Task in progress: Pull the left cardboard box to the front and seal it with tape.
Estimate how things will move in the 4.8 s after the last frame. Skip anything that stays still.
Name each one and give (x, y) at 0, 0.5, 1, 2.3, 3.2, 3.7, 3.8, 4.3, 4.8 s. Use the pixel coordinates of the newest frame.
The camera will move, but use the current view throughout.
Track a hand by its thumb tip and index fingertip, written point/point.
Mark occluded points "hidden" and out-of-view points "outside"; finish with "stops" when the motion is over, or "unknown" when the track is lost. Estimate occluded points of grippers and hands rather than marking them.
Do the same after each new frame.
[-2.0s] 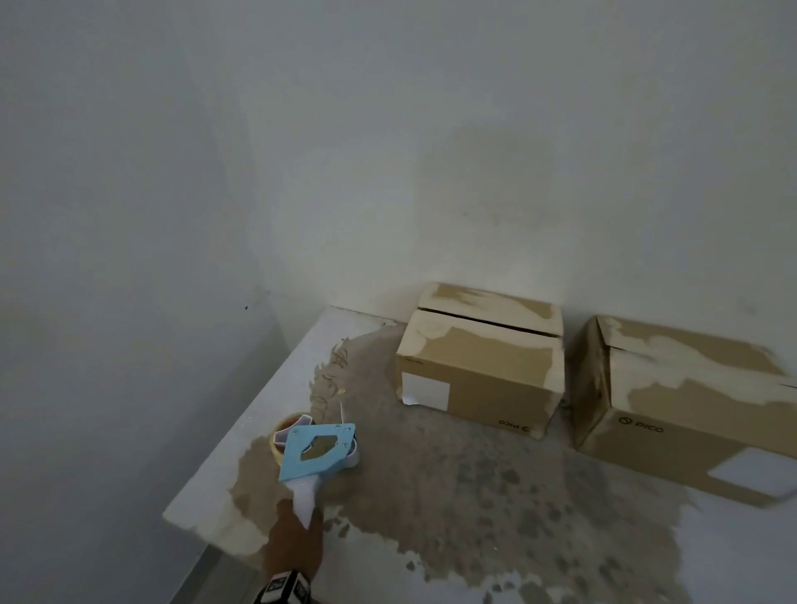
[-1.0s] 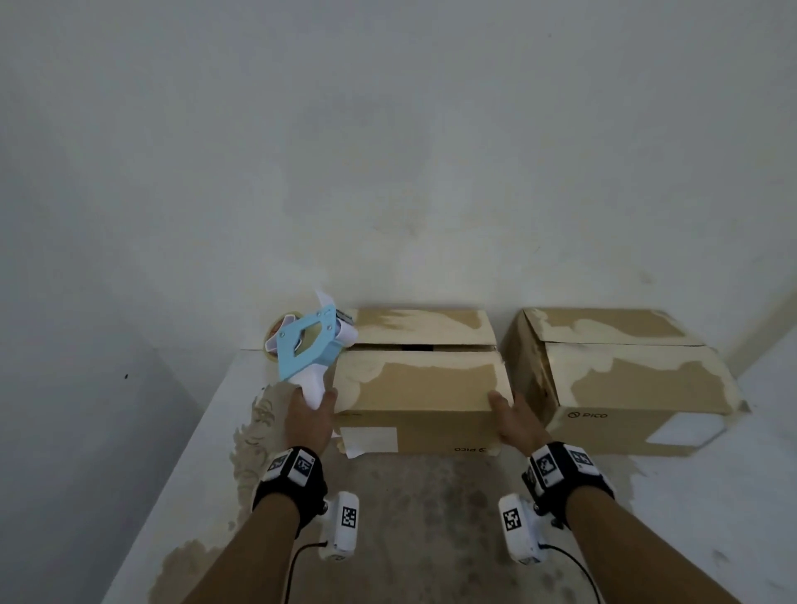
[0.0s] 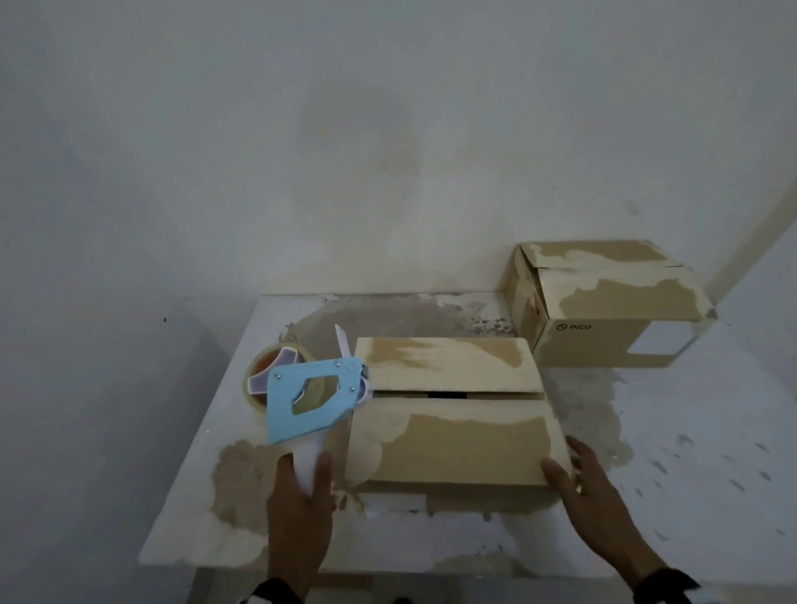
blue tape dispenser with white handle and tape roll: (309, 396) (496, 338) (566, 350) (516, 384) (505, 379) (468, 364) (451, 360) (424, 368) (410, 369)
left hand: (324, 453)/(320, 467) (481, 424)/(478, 393) (452, 355)/(485, 376) (443, 397)/(456, 401) (393, 360)/(393, 375) (350, 369)/(347, 382) (345, 367)/(343, 380) (341, 389)/(344, 398) (341, 392)/(343, 403)
right hand: (546, 462)/(564, 442) (475, 390)/(455, 381) (553, 419)/(555, 412) (515, 448)/(510, 446) (511, 430)/(496, 434) (491, 402)/(484, 401) (481, 395)/(470, 385) (454, 391)/(446, 379) (445, 390)/(444, 378)

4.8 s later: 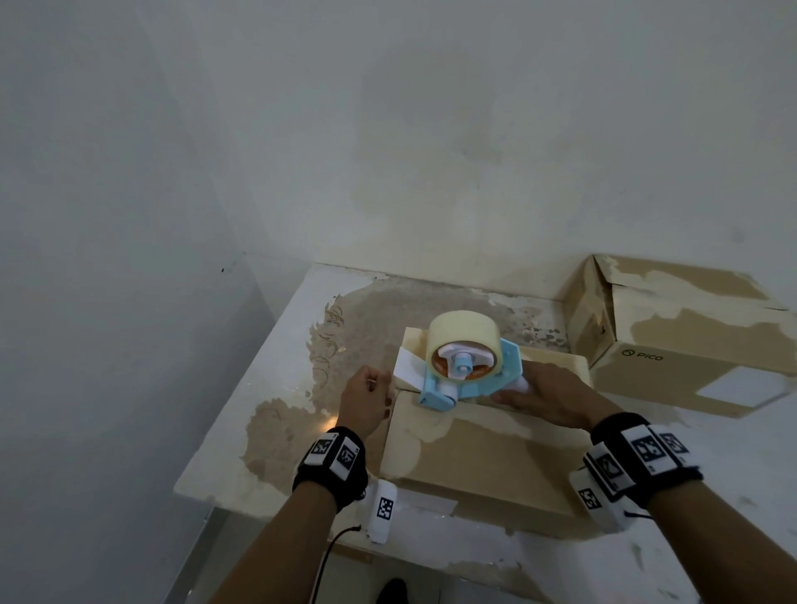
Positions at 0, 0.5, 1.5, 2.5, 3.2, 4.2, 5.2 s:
blue tape dispenser with white handle and tape roll: (461, 366) (459, 370) (491, 380) (579, 397) (602, 403) (659, 431) (647, 406)
left hand: (384, 375)/(385, 387) (390, 393)/(390, 407) (401, 377)/(411, 378) (407, 374)/(405, 375) (509, 445)/(481, 385) (566, 471)/(547, 410) (575, 469)/(559, 408)
right hand: (495, 396)/(494, 382) (492, 400)/(485, 383) (529, 410)/(525, 394) (630, 430)/(625, 416) (644, 427)/(644, 411) (695, 455)/(709, 447) (617, 437)/(613, 424)

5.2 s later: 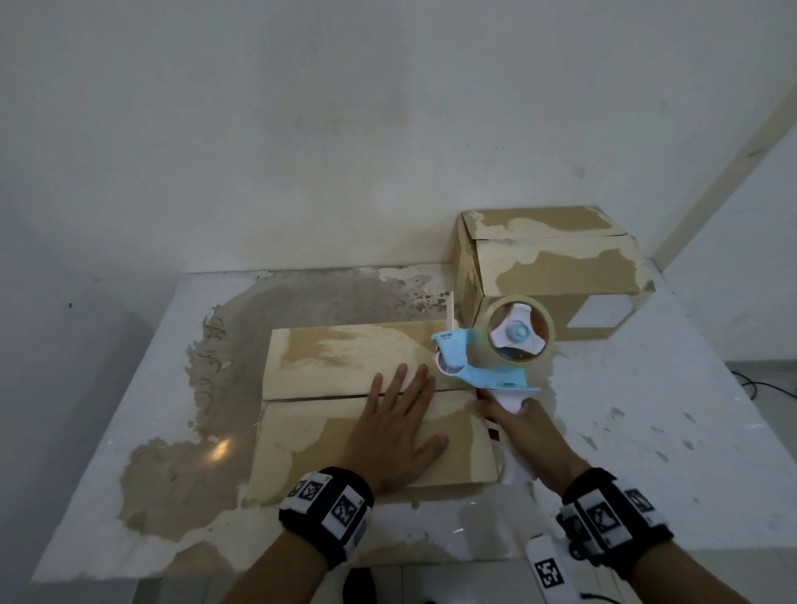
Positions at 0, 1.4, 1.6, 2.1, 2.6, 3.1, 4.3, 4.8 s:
blue tape dispenser with white handle and tape roll: (501, 359) (501, 348) (495, 350) (524, 373) (496, 360) (493, 361) (504, 437) (501, 401)
smaller cardboard box with white label: (371, 412) (371, 412) (371, 412) (371, 412) (371, 412) (371, 412) (341, 424) (345, 419)
left hand: (445, 437)/(429, 378) (441, 342)/(444, 350) (438, 344)/(438, 353) (437, 331)/(436, 336) (436, 325)/(429, 330) (435, 323)/(417, 317) (418, 328)/(423, 330) (415, 327)/(427, 337)
right hand: (477, 396)/(475, 383) (475, 390)/(490, 428) (473, 390)/(488, 428) (499, 407)/(500, 439) (467, 390)/(461, 404) (468, 389)/(461, 403) (466, 482)/(459, 496) (477, 440)/(470, 456)

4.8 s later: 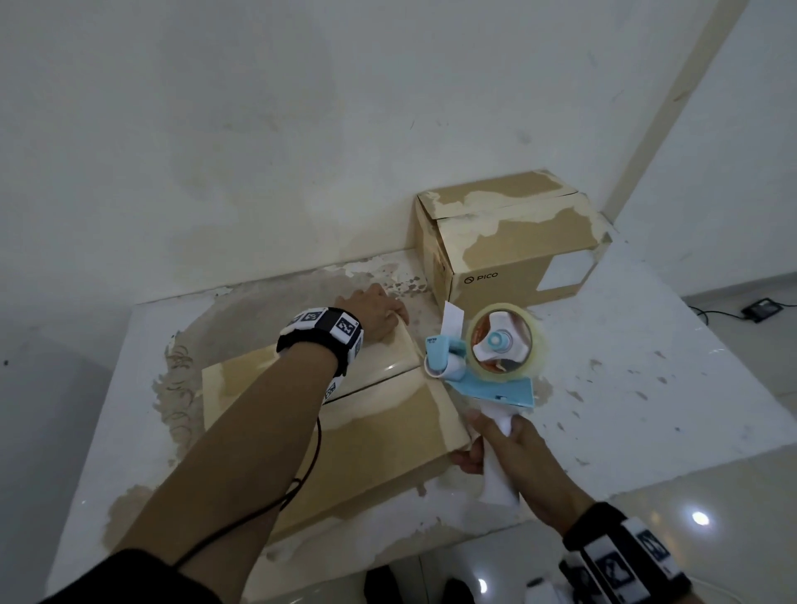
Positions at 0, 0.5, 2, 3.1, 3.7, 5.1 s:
blue tape dispenser with white handle and tape roll: (488, 374) (537, 445) (541, 510) (599, 406) (536, 373) (492, 358)
smaller cardboard box with white label: (336, 423) (329, 430) (329, 430) (329, 430) (334, 424) (324, 410)
left hand: (390, 316)/(404, 325) (394, 314)/(406, 323) (447, 407)/(452, 403) (471, 452)/(471, 415) (401, 330)/(395, 304) (352, 519)/(356, 429)
right hand: (472, 417)/(467, 434) (524, 504)/(549, 552) (546, 573)/outside (578, 453)/(587, 479) (503, 415)/(490, 429) (467, 400)/(458, 413)

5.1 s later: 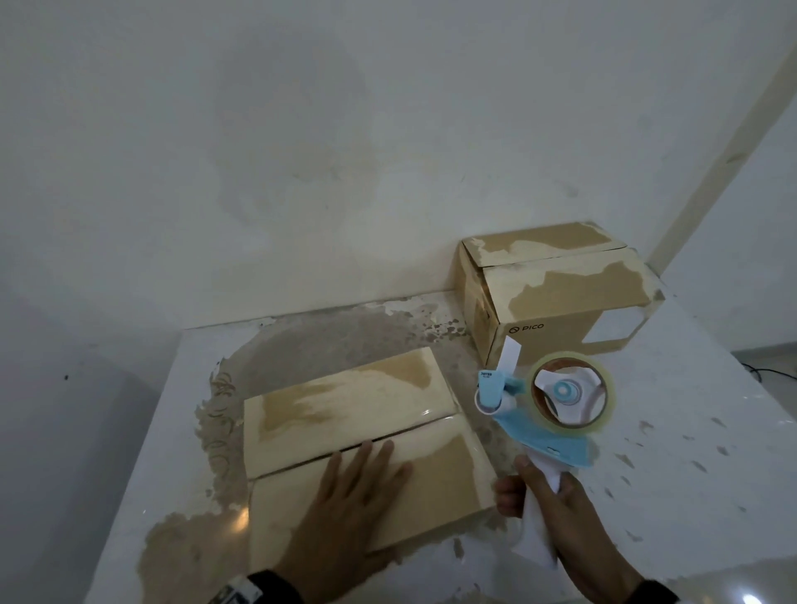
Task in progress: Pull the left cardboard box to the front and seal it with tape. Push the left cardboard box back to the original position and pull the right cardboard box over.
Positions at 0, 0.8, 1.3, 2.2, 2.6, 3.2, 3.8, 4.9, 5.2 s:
blue tape dispenser with white handle and tape roll: (545, 420) (354, 374) (259, 399) (147, 439) (160, 414) (169, 401) (184, 395) stops
smaller cardboard box with white label: (364, 455) (355, 411) stops
left hand: (393, 581)/(399, 481) (333, 421)/(344, 414) (276, 423)/(291, 413) (170, 461)/(165, 443) (173, 435)/(185, 431) (189, 407)/(210, 409) (204, 396)/(227, 400) stops
right hand: (517, 463)/(508, 476) (354, 446)/(367, 427) (330, 343)/(327, 381) (211, 382)/(218, 390) (224, 370)/(234, 382) (224, 350)/(235, 351) (238, 351)/(246, 350) (250, 340)/(245, 359) (250, 341)/(240, 356)

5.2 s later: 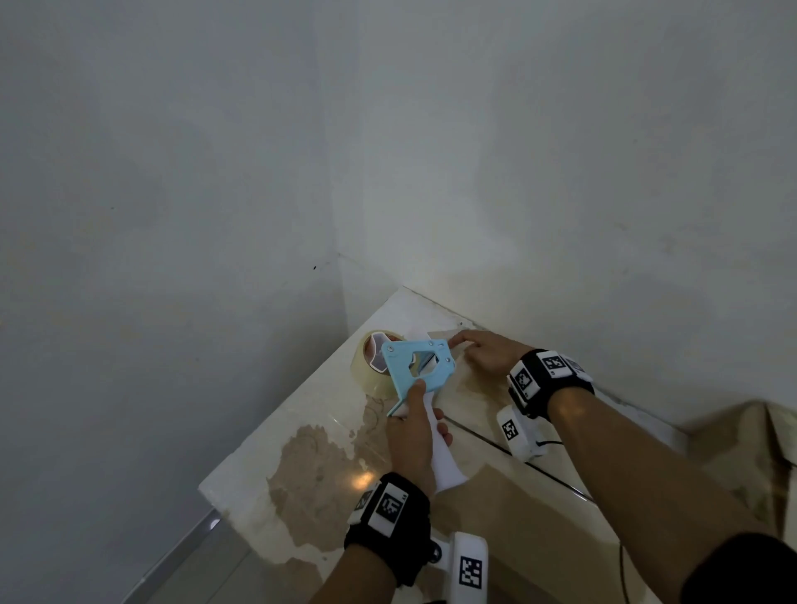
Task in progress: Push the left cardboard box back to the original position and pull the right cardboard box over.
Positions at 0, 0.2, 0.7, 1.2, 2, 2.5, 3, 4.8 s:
blue tape dispenser with white handle and tape roll: (408, 370) (409, 372) (384, 407) (313, 534) outside (321, 445) (319, 439) hidden
smaller cardboard box with white label: (517, 489) (517, 489) (517, 489) (517, 489) (517, 489) (517, 489) (517, 489) (545, 431)
left hand: (425, 381)/(434, 391) (424, 382)/(434, 391) (394, 424)/(407, 443) (313, 571)/(331, 565) outside (329, 473)/(349, 468) (326, 464)/(351, 459) unknown
right hand: (471, 350)/(451, 354) (471, 353)/(453, 360) (469, 353)/(451, 365) (469, 353)/(452, 364) (473, 353)/(454, 359) (466, 358)/(452, 370) (418, 453)/(401, 454) (525, 495)/(534, 452)

